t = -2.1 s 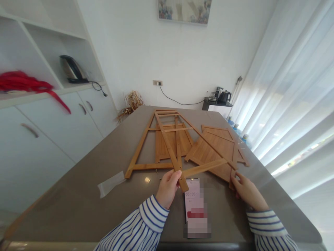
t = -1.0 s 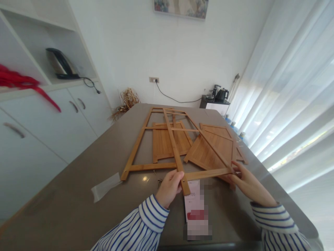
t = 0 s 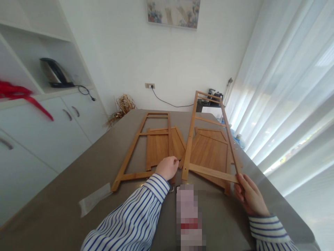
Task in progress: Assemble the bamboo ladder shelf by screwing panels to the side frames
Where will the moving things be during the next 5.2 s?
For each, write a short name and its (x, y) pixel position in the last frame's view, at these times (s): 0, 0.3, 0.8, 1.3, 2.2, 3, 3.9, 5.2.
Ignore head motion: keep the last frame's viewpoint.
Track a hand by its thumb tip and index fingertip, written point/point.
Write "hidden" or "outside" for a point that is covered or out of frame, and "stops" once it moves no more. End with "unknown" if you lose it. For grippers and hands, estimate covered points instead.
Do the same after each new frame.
bamboo ladder side frame: (210, 132) (214, 132) (212, 136) (212, 136) (210, 138) stops
left hand: (179, 162)/(179, 165) (185, 163)/(182, 160) (184, 171)/(183, 164) (185, 165)/(183, 175) (179, 174)/(180, 174) (185, 177)/(183, 179) (179, 175)/(183, 173) (187, 172)/(190, 171)

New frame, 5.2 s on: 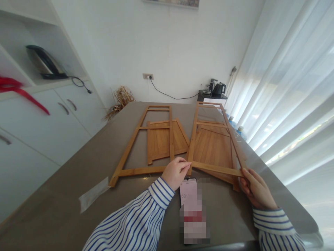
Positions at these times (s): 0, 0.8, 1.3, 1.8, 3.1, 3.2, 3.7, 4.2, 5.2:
bamboo ladder side frame: (212, 132) (208, 131) (207, 129) (208, 124) (189, 119) (189, 119) (194, 120) (187, 120) (204, 124)
bamboo shelf panel: (212, 151) (212, 151) (212, 151) (212, 153) (222, 164) (226, 164) (226, 160) (227, 163) (237, 174)
left hand: (189, 166)/(193, 164) (185, 163)/(185, 154) (180, 158)/(178, 151) (176, 155)/(174, 149) (174, 154)/(172, 150) (174, 155)/(173, 151) (172, 156)/(173, 152) (174, 157)/(176, 154) (174, 155)/(172, 151)
right hand: (244, 170)/(243, 176) (238, 162)/(241, 170) (239, 157)/(235, 161) (232, 168)/(239, 165) (231, 183)/(232, 182) (230, 183)/(231, 182) (219, 175)/(219, 172) (228, 173)/(225, 174) (238, 186)/(236, 183)

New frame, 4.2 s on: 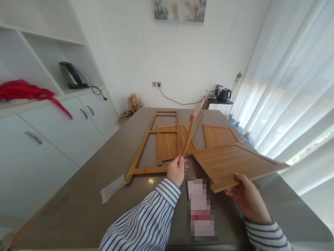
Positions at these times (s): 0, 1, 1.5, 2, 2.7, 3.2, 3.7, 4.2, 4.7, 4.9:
bamboo ladder side frame: (194, 124) (211, 128) (209, 126) (206, 128) (194, 122) (194, 121) (194, 123) (189, 126) (178, 138) (178, 139)
bamboo shelf panel: (233, 165) (243, 175) (237, 173) (251, 169) (237, 169) (243, 165) (250, 154) (265, 148) (244, 118) (240, 115)
left hand: (182, 158)/(183, 155) (182, 157)/(180, 153) (180, 156)/(179, 154) (181, 158)/(182, 156) (181, 159)/(183, 161) (181, 158)/(183, 159) (183, 160)/(183, 159) (186, 159)/(187, 164) (186, 163)/(188, 167) (186, 163)/(188, 166)
right hand: (234, 174)/(232, 175) (244, 185)/(242, 184) (241, 184)/(237, 185) (244, 177)/(234, 181) (224, 182)/(220, 182) (223, 185)/(220, 181) (226, 179)/(225, 175) (226, 174)/(224, 172) (216, 160)/(213, 160) (216, 158)/(212, 158)

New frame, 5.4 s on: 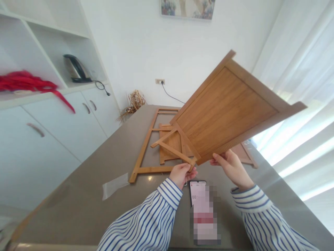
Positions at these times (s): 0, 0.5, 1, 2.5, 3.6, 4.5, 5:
bamboo ladder side frame: (180, 139) (177, 144) (177, 147) (200, 134) (199, 135) (186, 136) (208, 129)
bamboo shelf panel: (224, 112) (205, 113) (191, 117) (178, 117) (178, 119) (212, 129) (196, 116)
left hand: (191, 166)/(193, 167) (192, 166)/(193, 166) (191, 165)/(184, 165) (192, 166)/(184, 164) (192, 167)/(185, 165) (192, 171)/(190, 168) (186, 163)/(184, 166)
right hand: (214, 155)/(214, 153) (205, 151)/(204, 148) (200, 151)/(200, 149) (192, 157)/(192, 155) (192, 164)/(188, 156) (202, 155)/(205, 155) (210, 151)/(215, 150)

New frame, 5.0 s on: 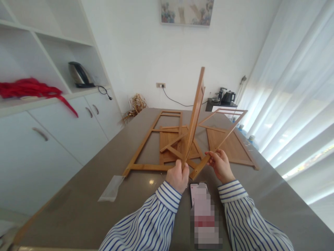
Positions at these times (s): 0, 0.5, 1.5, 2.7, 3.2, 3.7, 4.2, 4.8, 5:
bamboo ladder side frame: (208, 131) (219, 130) (230, 121) (249, 98) (221, 96) (224, 96) (217, 93) (207, 93) (204, 93)
bamboo shelf panel: (195, 119) (167, 126) (157, 135) (168, 143) (168, 148) stops
left hand: (186, 165)/(184, 169) (173, 156)/(174, 156) (181, 156)/(180, 157) (195, 159)/(194, 162) (196, 161)/(195, 164) (200, 164)/(200, 167) (197, 165)/(197, 168) (192, 164)/(191, 172) (191, 165)/(189, 172)
right hand: (210, 153)/(215, 152) (216, 152)/(220, 151) (214, 152)/(220, 150) (224, 152)/(230, 145) (212, 154)/(216, 144) (209, 154)/(209, 148) (205, 152)/(204, 146) (198, 152)/(197, 146) (196, 152)/(196, 146)

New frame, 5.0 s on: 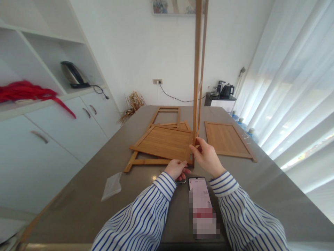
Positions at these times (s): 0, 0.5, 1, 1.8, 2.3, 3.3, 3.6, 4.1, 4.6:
bamboo ladder side frame: (198, 87) (197, 87) (189, 87) (172, 87) (178, 85) (168, 90) (171, 90) (176, 89) (181, 87)
left hand: (188, 160)/(187, 167) (193, 161)/(194, 156) (187, 158)/(186, 159) (180, 158)/(179, 158) (178, 158)/(178, 157) (178, 158)/(178, 156) (179, 158)/(179, 157) (181, 158)/(181, 158) (183, 157)/(185, 157)
right hand: (193, 147)/(192, 141) (189, 148)/(189, 141) (194, 155)/(191, 154) (185, 163)/(178, 160) (182, 161)/(180, 162) (182, 167)/(178, 167) (181, 165)/(179, 168) (182, 167)/(180, 156) (183, 163)/(181, 154)

